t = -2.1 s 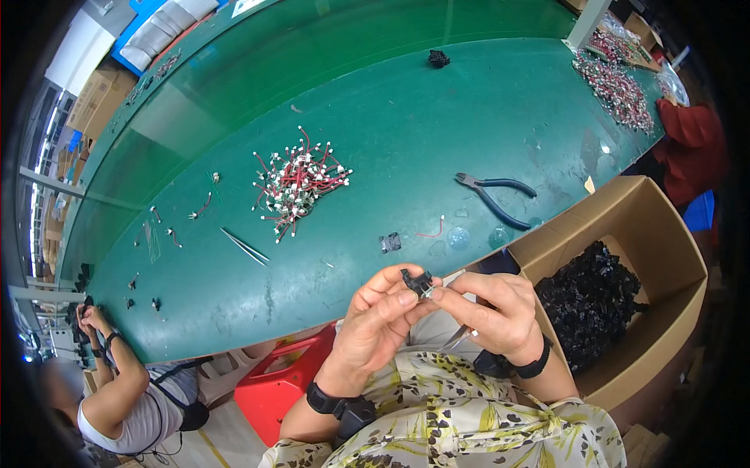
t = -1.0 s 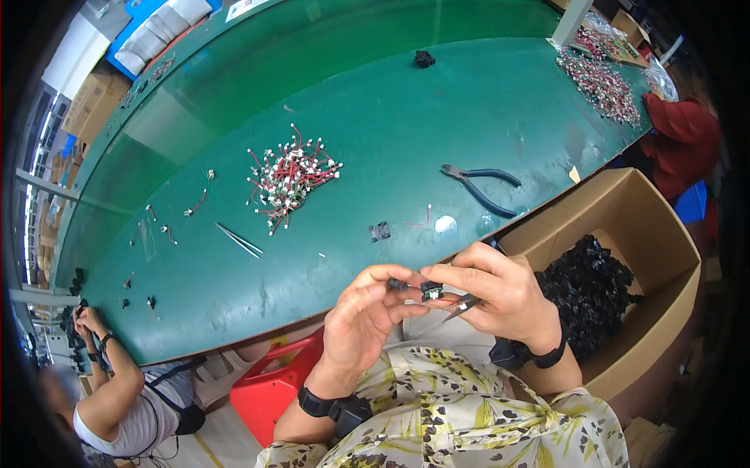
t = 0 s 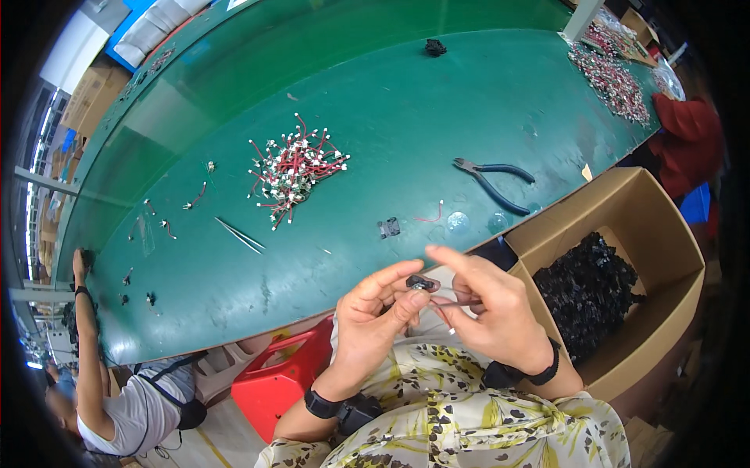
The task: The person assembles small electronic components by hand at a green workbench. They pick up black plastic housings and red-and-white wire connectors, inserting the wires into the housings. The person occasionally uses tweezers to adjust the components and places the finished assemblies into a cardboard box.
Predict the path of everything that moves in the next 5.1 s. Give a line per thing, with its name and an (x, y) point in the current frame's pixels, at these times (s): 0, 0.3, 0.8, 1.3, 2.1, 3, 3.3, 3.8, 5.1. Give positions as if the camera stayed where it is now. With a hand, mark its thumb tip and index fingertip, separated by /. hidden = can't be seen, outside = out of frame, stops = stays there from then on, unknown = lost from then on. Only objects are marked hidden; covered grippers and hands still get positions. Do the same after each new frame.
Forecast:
metal tweezers: (459, 303) (432, 288) (428, 288) (420, 280) (437, 282) (426, 219) (378, 170) (380, 112) (457, 291)
black plastic housing: (420, 282) (413, 287) (413, 287) (379, 281) (141, 265) stops
red wire with white connector: (442, 314) (440, 313) (442, 311) (414, 286) (138, 280) stops
black plastic housing: hidden hidden hidden (349, 302) (381, 288) (357, 268) (360, 263) (360, 258) (369, 274)
small tangle of red wires: hidden hidden hidden hidden hidden hidden hidden (348, 144) (387, 135)
left hand: (422, 297)/(419, 267) (414, 299)/(416, 267) (417, 294)/(417, 270) (379, 286)/(366, 261) (338, 247)/(381, 226) (356, 283)/(360, 248) (357, 276)/(359, 242) (358, 273)/(361, 240) (387, 295)/(373, 261)
right hand: (444, 296)/(434, 258) (450, 298)/(445, 279) (442, 296)/(437, 278) (433, 289)/(431, 270) (409, 296)/(403, 264) (424, 231)/(421, 210) (371, 186)/(372, 167) (373, 135)/(377, 130) (431, 315)/(433, 303)

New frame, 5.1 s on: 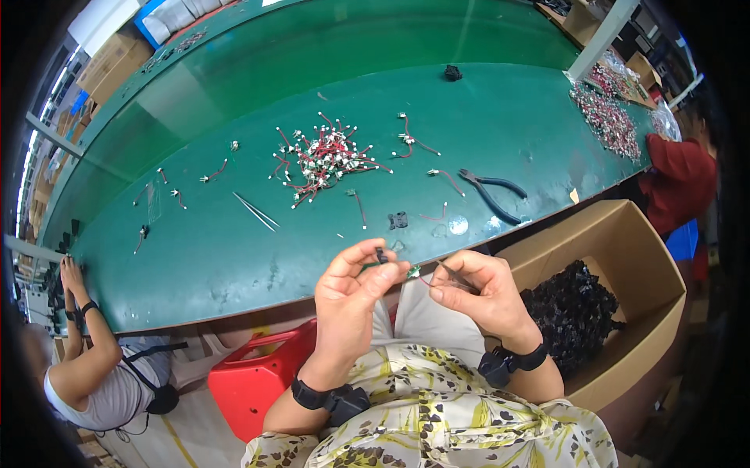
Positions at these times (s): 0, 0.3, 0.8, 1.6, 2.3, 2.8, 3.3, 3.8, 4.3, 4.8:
metal tweezers: (457, 277) (455, 265) (460, 303) (438, 317) (437, 313) (456, 281) (423, 299) (420, 296) (428, 291) (406, 285)
black plastic housing: (381, 255) (396, 264) (410, 272) (418, 295) (414, 287) (417, 286) (407, 295) (404, 292) (404, 294) (402, 287)
red wire with white connector: (422, 277) (426, 281) (435, 278) (424, 294) (420, 292) (414, 319) (409, 317) (411, 309) hidden hidden
left hand: (395, 275)/(385, 244) (406, 281)/(393, 250) (404, 285)/(414, 253) (414, 309)/(421, 280) (415, 302)/(420, 274) (413, 296)/(419, 270) (410, 308)/(412, 281) (409, 306)/(412, 278) (405, 303)/(406, 279) (403, 294)/(401, 273)
right hand: (433, 297)/(435, 287) (440, 289)/(439, 279) (452, 292)/(442, 271) (446, 302)/(437, 291) (434, 301)/(428, 287) (431, 294)/(433, 281) (441, 306)/(436, 292) (431, 302)/(429, 287) (434, 299)/(430, 282) (420, 290)/(416, 279)

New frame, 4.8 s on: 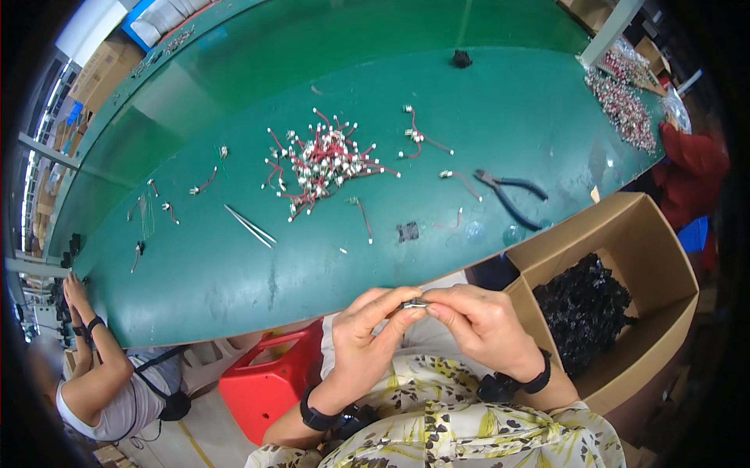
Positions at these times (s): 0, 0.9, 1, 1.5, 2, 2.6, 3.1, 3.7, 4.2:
metal tweezers: (418, 304) (443, 284) (451, 294) (459, 173) (459, 261) (462, 333) (448, 340) (480, 285) (455, 296)
black plastic housing: (414, 303) (119, 258) stops
black plastic housing: (408, 232) (426, 281) (432, 294) (399, 263) (406, 261) (420, 299) (433, 312) (435, 291) (427, 303)
red wire with white connector: (462, 180) (462, 180) (462, 180) (450, 227) (432, 284) (438, 313) (441, 319) (461, 320) (453, 323)
left hand: (415, 312)/(413, 289) (406, 269)/(422, 255) (414, 288)/(431, 271) (406, 282)/(398, 247) (415, 282)/(403, 246) (413, 313)/(424, 273) (428, 329)/(437, 296) (421, 299)/(429, 272) (425, 313)/(428, 280)
right hand: (434, 310)/(429, 296) (446, 288)/(424, 259) (453, 303)/(426, 277) (453, 185)/(456, 174) (446, 288)/(439, 284) (460, 319)/(448, 304) (460, 324)/(450, 313) (450, 303)/(448, 281) (464, 306)/(464, 289)

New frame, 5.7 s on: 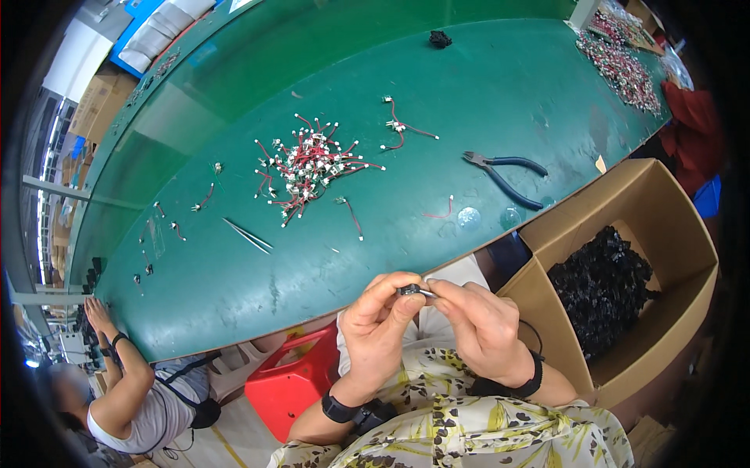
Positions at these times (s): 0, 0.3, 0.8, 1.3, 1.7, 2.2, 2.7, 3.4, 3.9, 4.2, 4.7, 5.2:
metal tweezers: (428, 294) (420, 283) (401, 278) (389, 256) (477, 177) (445, 42) (437, 240) (440, 304) (446, 285) (426, 309) (363, 228) (351, 208)
black plastic housing: (409, 289) (359, 280) (396, 294) (398, 282) (211, 280) (138, 251) stops
red wire with white connector: hidden (392, 281) (431, 304) (426, 302) (270, 277) (137, 237) stops
stack of black plastic housings: (439, 39) (439, 39) (439, 39) (439, 39) (439, 39) (442, 42) (422, 242) (397, 311) (401, 303) (401, 309) (377, 304) (374, 303)
left hand: (417, 301)/(413, 279) (361, 289)/(357, 271) (388, 317)/(366, 279) (394, 302)/(369, 263) (208, 291)/(179, 279) (401, 279)/(398, 263) (403, 254)/(417, 223) (410, 331)/(403, 285) (408, 326)/(390, 269) (392, 316)/(405, 280) (369, 317)/(385, 279) (369, 312)/(379, 279)
right hand: (438, 306)/(437, 283) (431, 295)/(425, 273) (386, 298)/(380, 288) (389, 266)/(385, 283) (464, 191)/(467, 173) (452, 52)/(439, 32) (438, 259)/(399, 218) (421, 330)/(409, 295) (418, 319)/(410, 279) (416, 332)/(395, 297) (391, 217)/(351, 207) (368, 207)/(358, 198)

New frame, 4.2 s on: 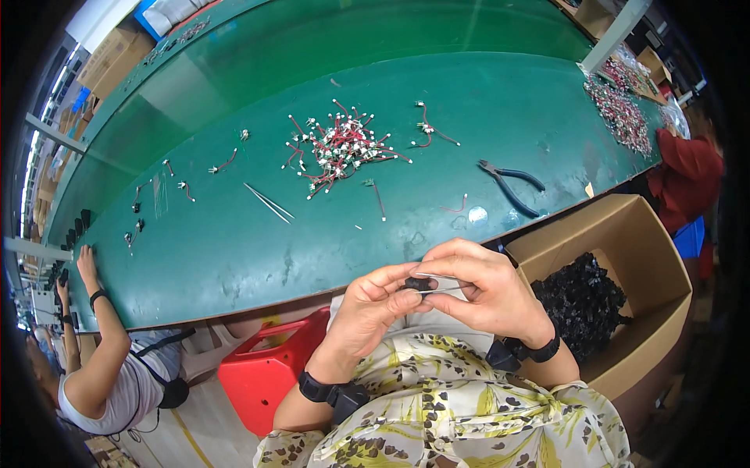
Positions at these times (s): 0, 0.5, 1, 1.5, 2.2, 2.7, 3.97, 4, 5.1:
metal tweezers: (443, 284) (388, 211) (380, 192) (453, 239) (476, 280) (491, 303) (494, 291) (493, 290) (481, 295)
stack of black plastic housings: (418, 284) (396, 279) (393, 278) (389, 271) (417, 287) (424, 288) (427, 295) (430, 295) (419, 300)
red wire with white connector: (379, 198) (379, 198) (379, 195) (425, 272) (447, 295) (475, 294) (466, 300) (468, 299) (438, 324)
left hand: (408, 291)/(418, 263) (386, 291)/(403, 258) (388, 286)/(398, 257) (409, 283)/(393, 249) (430, 299)/(423, 264) (427, 308)/(426, 270) (432, 316)/(440, 279) (433, 314)/(442, 278) (441, 307)/(447, 281)
right hand: (431, 306)/(419, 271) (414, 205)/(381, 190) (395, 193)/(388, 183) (435, 265)/(429, 260) (451, 297)/(449, 289) (460, 302)/(461, 285) (453, 314)/(453, 273) (455, 317)/(454, 271) (464, 308)/(457, 272)

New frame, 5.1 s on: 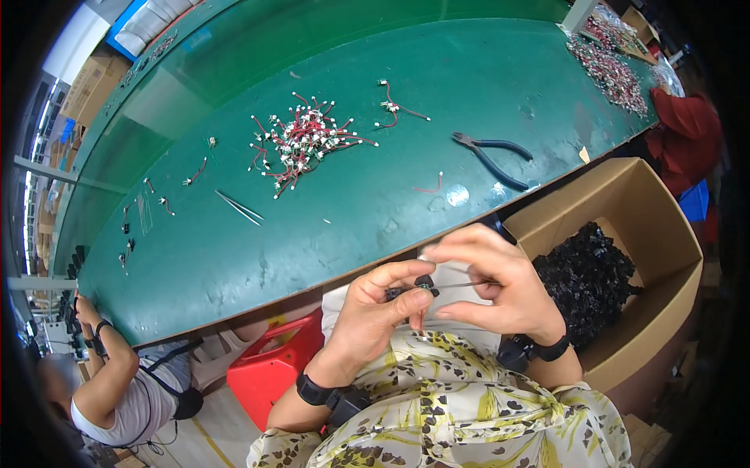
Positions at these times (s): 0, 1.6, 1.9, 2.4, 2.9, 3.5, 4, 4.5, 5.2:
metal tweezers: (464, 284) (443, 275) (428, 280) (424, 259) (441, 261) (426, 273) (414, 271) (419, 249) (387, 274)
stack of black plastic housings: (397, 294) (382, 283) (389, 289) (383, 277) (370, 293) (367, 298) (363, 296) (354, 286) (325, 310)
black plastic housing: (425, 284) (409, 273) (419, 280) (410, 260) (405, 274) (407, 276) (410, 267) (396, 255) (371, 274)
left hand: (422, 299)/(428, 269) (417, 290)/(412, 259) (424, 294)/(422, 267) (419, 273)/(414, 244) (412, 291)/(405, 257) (412, 291)/(402, 266) (407, 283)/(399, 264) (396, 273)/(384, 255) (367, 289)/(359, 268)
right hand: (446, 299)/(434, 260) (441, 289)/(438, 265) (439, 288)/(437, 274) (431, 268)/(428, 252) (422, 272)/(415, 256) (428, 286)/(424, 262) (424, 274)/(423, 260) (417, 266)/(414, 237) (396, 285)/(387, 262)

